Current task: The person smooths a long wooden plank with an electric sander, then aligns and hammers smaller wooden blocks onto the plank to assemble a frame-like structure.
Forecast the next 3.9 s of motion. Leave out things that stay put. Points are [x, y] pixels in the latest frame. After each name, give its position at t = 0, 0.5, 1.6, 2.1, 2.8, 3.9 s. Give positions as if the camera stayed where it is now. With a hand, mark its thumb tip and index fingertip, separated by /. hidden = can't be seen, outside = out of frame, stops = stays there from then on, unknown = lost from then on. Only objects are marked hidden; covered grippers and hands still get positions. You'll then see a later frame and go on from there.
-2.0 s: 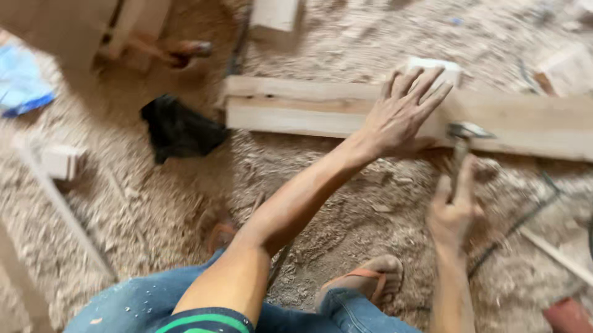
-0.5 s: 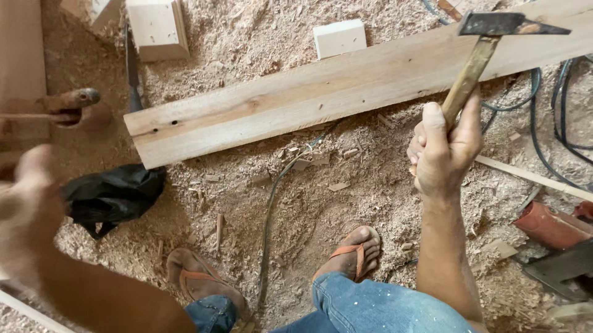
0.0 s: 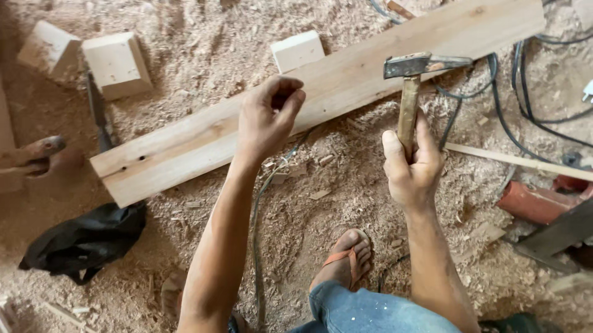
hammer with wooden handle: [410, 100] [564, 151] [522, 143] [399, 114] [376, 77] [370, 59]
long wooden plank with attached block: [324, 91] [324, 91] [324, 91] [324, 91] [315, 89] [311, 94]
left hand: [305, 102]/[307, 97] [395, 164]/[397, 163] [428, 115]/[429, 113] [285, 65]/[289, 61] [295, 70]/[298, 61] [276, 74]/[286, 70]
right hand: [390, 137]/[402, 110] [527, 146]/[529, 159] [488, 143]/[492, 148] [377, 126]/[379, 133] [372, 113]/[367, 91] [379, 110]/[393, 69]

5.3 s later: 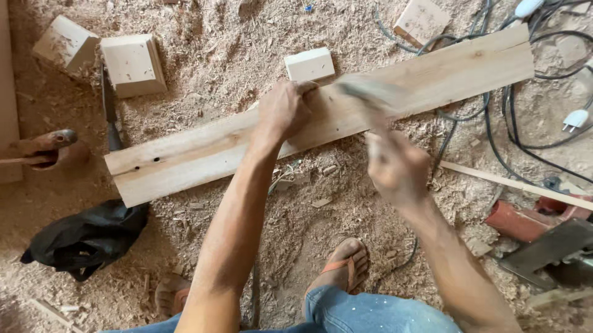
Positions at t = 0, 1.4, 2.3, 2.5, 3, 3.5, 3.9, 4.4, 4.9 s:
hammer with wooden handle: [375, 113] [384, 225] stops
long wooden plank with attached block: [329, 111] [354, 183] [363, 191] [369, 188] [375, 142] [343, 141] [361, 136] hidden hidden
long wooden plank with dark streak: hidden [321, 126] [339, 139] [336, 124] [362, 108] [346, 110] [337, 112] [344, 121] [341, 123]
left hand: [296, 89]/[307, 88] [331, 200]/[320, 185] [297, 155]/[313, 136] [301, 146]/[313, 125] [311, 127]/[336, 99] [292, 118]/[333, 96] [318, 137]/[342, 104] [330, 154]/[329, 85] [325, 151]/[330, 91]
right hand: [365, 143]/[360, 113] [366, 197]/[378, 158] [378, 187]/[368, 181] [379, 192]/[370, 187] [366, 137]/[368, 138] [352, 151]/[350, 142] [389, 139]/[390, 89] [392, 120]/[372, 97] [391, 124]/[367, 97]

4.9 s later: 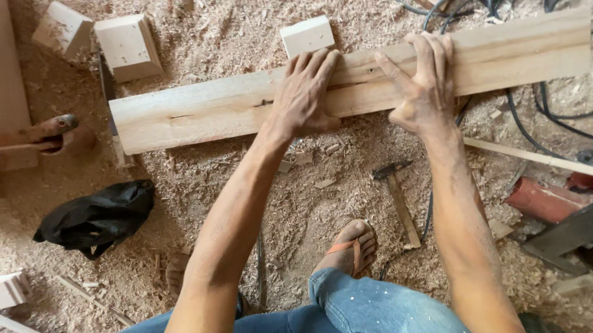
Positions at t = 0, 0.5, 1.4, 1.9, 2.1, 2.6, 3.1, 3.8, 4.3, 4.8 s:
hammer with wooden handle: [397, 195] [397, 195] [397, 195] [397, 195] [397, 195] [397, 186] [383, 182] [406, 150] [363, 116] [396, 135]
left hand: [329, 120]/[332, 49] [245, 120]/[224, 101] [115, 205]/[110, 200] [88, 203]/[84, 200] [57, 203]/[52, 199] [253, 120]/[259, 106] [346, 97]/[349, 89] [344, 101]/[348, 88] [338, 100]/[335, 74] [337, 125]/[328, 37]
right hand: [405, 85]/[376, 54] [364, 137]/[368, 115] [367, 188]/[372, 172] [385, 194]/[389, 183] [394, 194]/[398, 188] [395, 190]/[406, 188] [382, 193]/[388, 184] [394, 161]/[408, 135] [374, 143]/[389, 114] [393, 156]/[410, 133]

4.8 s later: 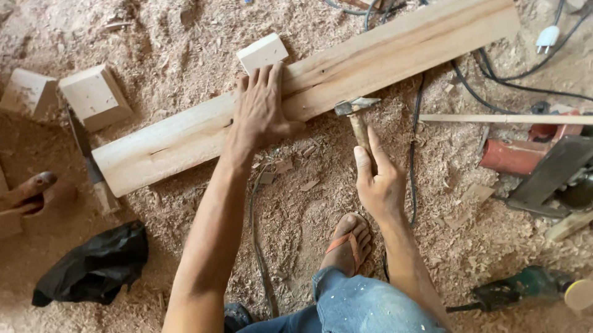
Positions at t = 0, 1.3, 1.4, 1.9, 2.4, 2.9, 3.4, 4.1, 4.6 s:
hammer with wooden handle: [360, 132] [377, 145] [330, 120] [353, 132] [336, 128] [318, 130] [290, 127] [353, 100] [349, 112]
long wooden plank with dark streak: [310, 90] [312, 94] [312, 94] [314, 92] [311, 103] [306, 103] [311, 101] stops
left hand: [304, 135]/[276, 58] [309, 133]/[290, 61] [310, 133]/[291, 61] [311, 129]/[291, 61] [313, 121]/[291, 60] [275, 154]/[240, 106] outside/[79, 329] [81, 279]/[76, 280] [82, 210]/[79, 215]
right hand: [360, 151]/[369, 127] [359, 144]/[358, 121] [354, 143]/[352, 120] [342, 144]/[343, 120] [333, 144]/[334, 118] [324, 151]/[329, 124] [288, 145]/[285, 116] [342, 126]/[354, 98] [338, 139]/[347, 105]

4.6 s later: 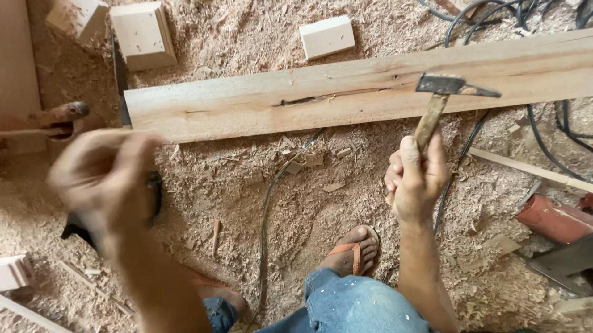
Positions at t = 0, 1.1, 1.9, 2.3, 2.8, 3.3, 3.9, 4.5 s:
hammer with wooden handle: [431, 118] [432, 109] [398, 109] [452, 151] [435, 159] [367, 110] [357, 121] [349, 98]
long wooden plank with attached block: hidden hidden hidden [363, 88] [354, 87] [347, 86] stops
long wooden plank with dark streak: [366, 91] [354, 82] [351, 82] [353, 133] [351, 98] [344, 35] [339, 30] [343, 36]
left hand: [140, 140]/[136, 144] [353, 55]/[351, 52] [342, 56]/[350, 50] [350, 119]/[351, 114] [350, 60]/[351, 62] [347, 3]/[336, 14] [343, 1]/[334, 10] outside/[332, 3]
right hand: [407, 143]/[428, 111] [412, 141]/[428, 112] [393, 139]/[409, 113] [432, 181]/[455, 157] [413, 172]/[415, 169] [364, 123]/[367, 117] [364, 107]/[369, 107] [361, 107]/[367, 105]

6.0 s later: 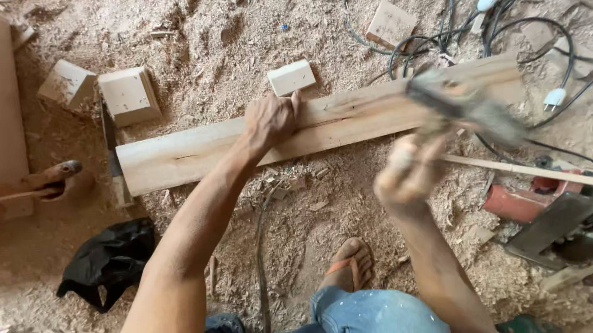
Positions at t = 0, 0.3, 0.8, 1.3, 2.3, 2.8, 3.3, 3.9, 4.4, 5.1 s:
hammer with wooden handle: [439, 125] [437, 99] [344, 123] [374, 111] [419, 63] [438, 75] [408, 119] [344, 127] [344, 126] [352, 163]
long wooden plank with dark streak: [324, 123] [320, 128] [322, 129] [326, 126] [322, 125] [324, 131] [319, 131] [326, 127] [323, 133] [330, 139]
left hand: [295, 98]/[285, 118] [295, 97]/[285, 114] [299, 98]/[285, 122] [298, 98]/[288, 116] [296, 94]/[286, 116] [299, 99]/[290, 119] [299, 94]/[294, 115] [300, 96]/[291, 122] [302, 95]/[294, 119] [308, 102]/[301, 116]
right hand: [383, 133]/[390, 102] [395, 135]/[413, 103] [363, 144]/[370, 117] [364, 140]/[371, 112] [326, 124]/[325, 133] [426, 102]/[400, 98] [388, 131]/[388, 117] [349, 150]/[348, 121] [359, 148]/[358, 118] [352, 181]/[355, 157]

